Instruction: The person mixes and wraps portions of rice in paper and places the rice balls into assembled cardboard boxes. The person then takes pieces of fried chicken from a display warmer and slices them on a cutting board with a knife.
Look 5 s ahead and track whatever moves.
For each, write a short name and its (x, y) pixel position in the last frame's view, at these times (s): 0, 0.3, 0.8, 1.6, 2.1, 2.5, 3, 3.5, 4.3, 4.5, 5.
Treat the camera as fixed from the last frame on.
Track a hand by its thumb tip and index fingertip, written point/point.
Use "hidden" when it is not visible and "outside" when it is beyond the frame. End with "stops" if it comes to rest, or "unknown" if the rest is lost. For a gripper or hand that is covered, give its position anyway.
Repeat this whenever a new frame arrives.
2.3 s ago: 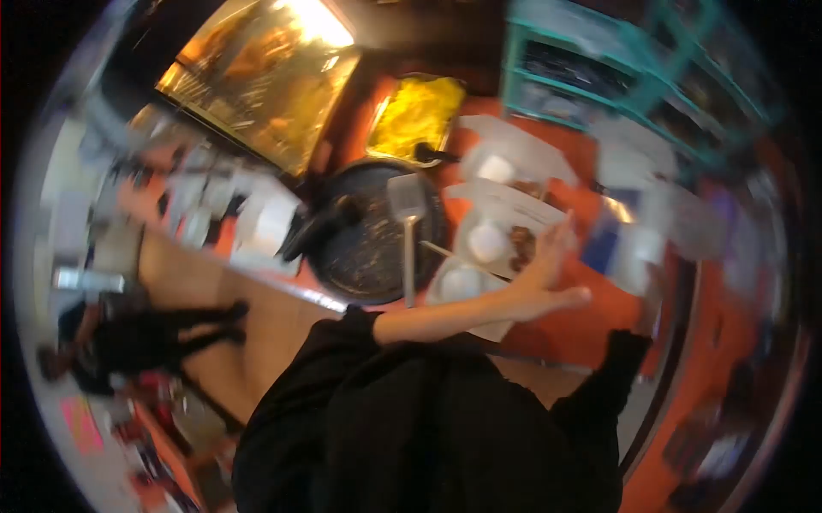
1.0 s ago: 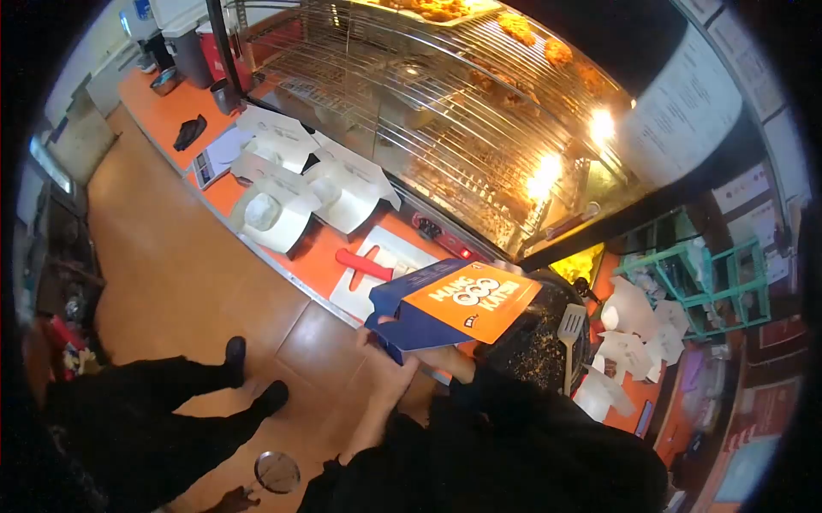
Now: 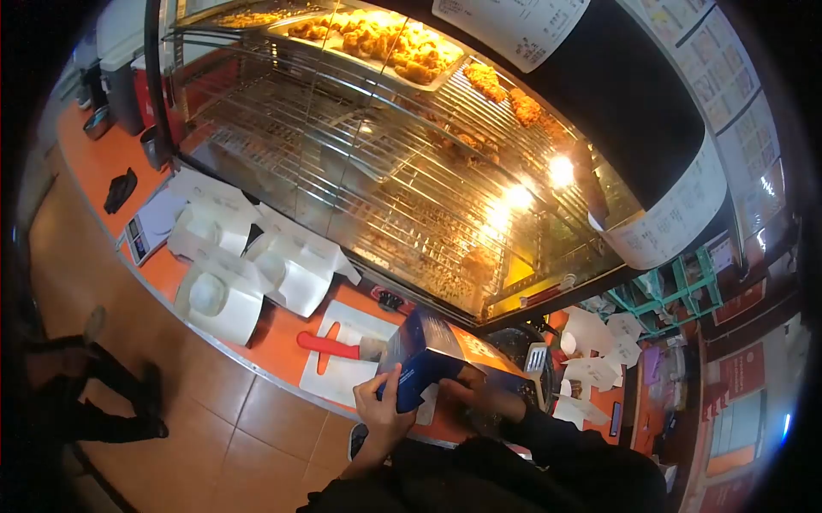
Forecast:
blue and orange cardboard box: (443, 359) (435, 355) (442, 362) (472, 391) (631, 420) (629, 419) (621, 395) stops
sliding glass warmer door: (469, 224) (469, 224) (469, 224) (469, 224) hidden hidden hidden (511, 259) (325, 149) (393, 182) (393, 182)
left hand: (411, 392)/(396, 368) (402, 380)/(387, 353) (406, 382)/(386, 353) (496, 427)/(497, 411) (634, 473)/(670, 472) (626, 439)/(643, 415) (591, 417)/(603, 393) (554, 303)/(552, 295) (385, 189)/(370, 182) (491, 42)/(480, 19) (634, 3)/outside
right hand: (439, 384)/(429, 377) (430, 378)/(432, 383) (428, 381)/(427, 379) (510, 420)/(497, 431) (662, 449)/(658, 433) (627, 414)/(629, 410) (635, 385)/(633, 390) (621, 394)/(618, 384) (541, 411)/(540, 401) (563, 411)/(563, 399) (582, 432)/(578, 422)

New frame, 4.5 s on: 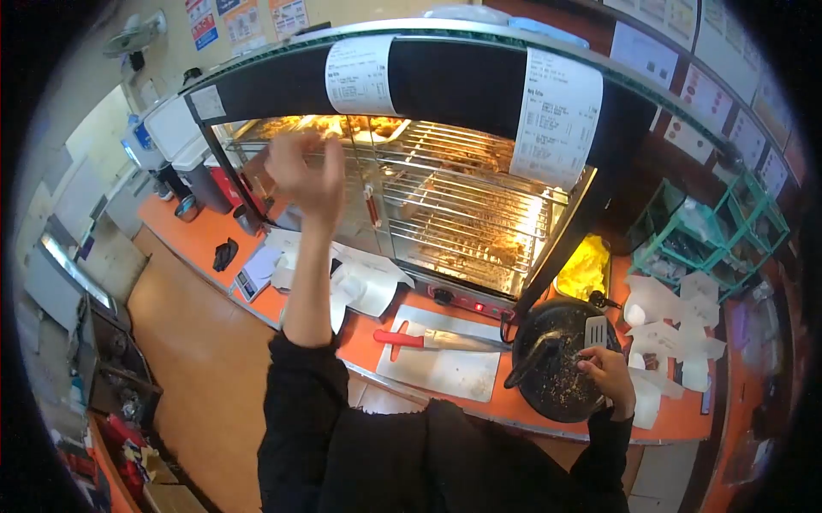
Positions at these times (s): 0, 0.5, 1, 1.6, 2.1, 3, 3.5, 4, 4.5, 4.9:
clear plastic glove: hidden (462, 9) outside (497, 254) (458, 301) (515, 347) (534, 363) (544, 371) (515, 380) (506, 388)
left hand: (340, 136)/(326, 135) outside outside (509, 136)/(539, 190) (443, 251)/(476, 239) (474, 354)/(471, 362) (510, 357)/(511, 347) (516, 366)/(511, 373) (517, 380)/(510, 388) (502, 382)/(491, 397)
right hand: (581, 365)/(584, 354) (606, 388)/(606, 379) (590, 376)/(589, 366) (544, 209)/(573, 135) (506, 314)/(501, 228) (540, 354)/(541, 353) (559, 376)/(558, 373) (575, 370)/(575, 369) (510, 390)/(515, 380) (526, 376)/(525, 378)

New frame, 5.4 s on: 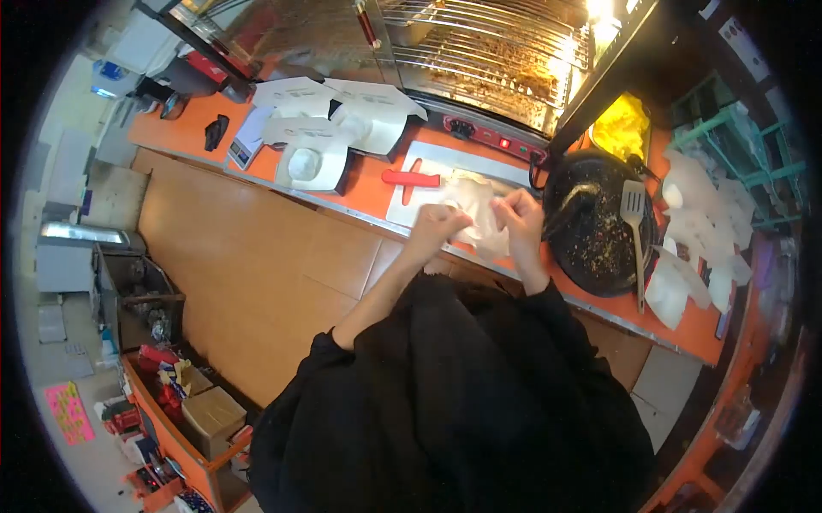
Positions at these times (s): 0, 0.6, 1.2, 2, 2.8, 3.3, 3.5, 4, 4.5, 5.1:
clear plastic glove: (479, 215) (400, 205) (382, 182) (361, 159) hidden hidden hidden hidden hidden hidden
red-handled knife: (450, 182) (450, 182) (450, 182) (450, 182) (446, 174) (471, 213) (501, 244) (514, 297) (482, 212) (459, 199)
fried chicken piece: hidden hidden hidden hidden hidden hidden hidden outside (457, 199) (457, 197)
left hand: (471, 214)/(460, 232) (412, 200)/(400, 215) (370, 203)/(361, 203) (307, 152)/(372, 126) (317, 137)/(305, 114) outside outside (466, 34)/(474, 14) (450, 196)/(461, 181) (461, 170)/(459, 169)
right hand: (491, 205)/(499, 213) (414, 197)/(418, 200) (419, 182)/(425, 186) (345, 218)/(351, 215) (428, 163)/(407, 190) (451, 223)/(440, 231) (490, 274)/(483, 279) (498, 353)/(496, 350) (503, 264)/(511, 262) (475, 226)/(481, 227)

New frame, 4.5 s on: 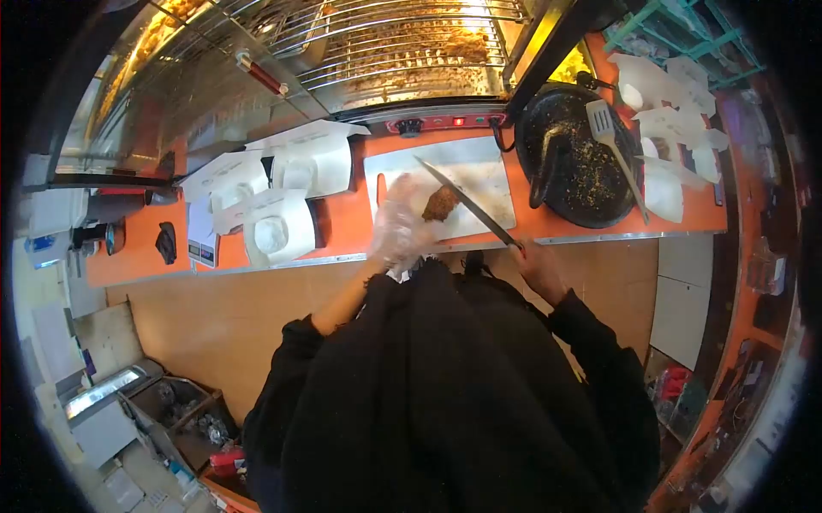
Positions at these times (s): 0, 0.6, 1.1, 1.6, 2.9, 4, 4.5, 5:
red-handled knife: (473, 208) (444, 206) (440, 214) (459, 199) (482, 193) (487, 189) (499, 206) (473, 185)
fried chicken piece: (441, 203) (440, 201) (440, 201) (440, 201) (450, 191) hidden (324, 172) (324, 172)
fried chicken piece: hidden hidden hidden hidden hidden hidden (474, 65) (442, 191)
left hand: (436, 209)/(441, 189) (427, 168)/(423, 167) (422, 176)/(412, 174) (434, 158)/(428, 159) (450, 211)/(465, 195) outside (453, 139)/(447, 116) (439, 210)/(426, 186)
right hand: (515, 248)/(520, 242) (469, 221)/(475, 219) (462, 229)/(468, 225) (471, 210)/(478, 206) (507, 228)/(518, 229) (511, 234)/(524, 238) (515, 239)/(520, 241) (500, 216)/(506, 219)

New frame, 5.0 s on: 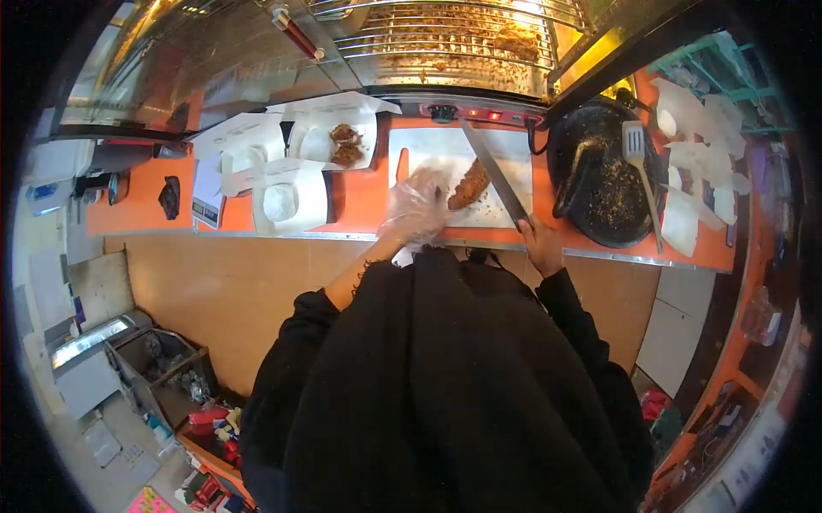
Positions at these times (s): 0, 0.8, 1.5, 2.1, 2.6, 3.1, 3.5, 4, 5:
red-handled knife: (498, 183) (498, 186) (475, 204) (484, 203) (483, 190) (493, 180) (501, 193) (507, 190) (493, 178)
fried chicken piece: (469, 186) (477, 185) (476, 188) (476, 188) (476, 188) (476, 188) (476, 186) (476, 188) (293, 196)
left hand: (463, 205)/(453, 178) (481, 194)/(470, 182) (456, 158)/(448, 151) (486, 159)/(472, 159) (469, 148)/(458, 150) (477, 142)/(468, 144) (473, 186)/(472, 166) (477, 200)/(487, 196) (302, 174)/(291, 177)
right hand: (523, 221)/(527, 224) (529, 224)/(532, 222) (493, 212)/(503, 211) (497, 215)/(507, 213) (500, 204)/(508, 203) (501, 194)/(512, 194) (520, 220)/(531, 222) (533, 225)/(543, 224) (368, 371)/(370, 365)

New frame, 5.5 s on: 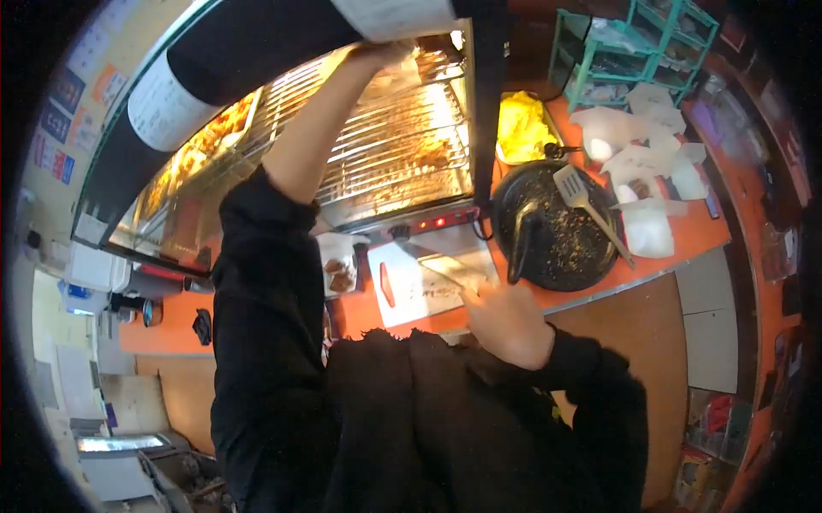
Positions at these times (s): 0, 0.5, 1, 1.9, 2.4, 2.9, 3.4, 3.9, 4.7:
red-handled knife: (450, 271) (450, 271) (451, 267) (459, 278) (429, 292) (434, 299) (441, 287) (448, 283) (468, 277)
fried chicken piece: hidden hidden (335, 110) (407, 289) (407, 289) (407, 289) (407, 289) (407, 289) (421, 285)
left hand: (397, 44)/(384, 39) (378, 71)/(369, 65) (360, 125)/(340, 92) (378, 293)/(379, 276) (405, 259)/(410, 256) (411, 272)/(408, 271) (422, 269)/(415, 267) (435, 264)/(430, 261) (437, 303)/(446, 282)
right hand: (474, 318)/(478, 305) (488, 325)/(498, 314) (472, 300)/(472, 282) (492, 311)/(499, 309) (446, 303)/(454, 299) (451, 310)/(453, 306) (454, 300)/(460, 297) (460, 293)/(467, 290) (493, 307)/(502, 306)

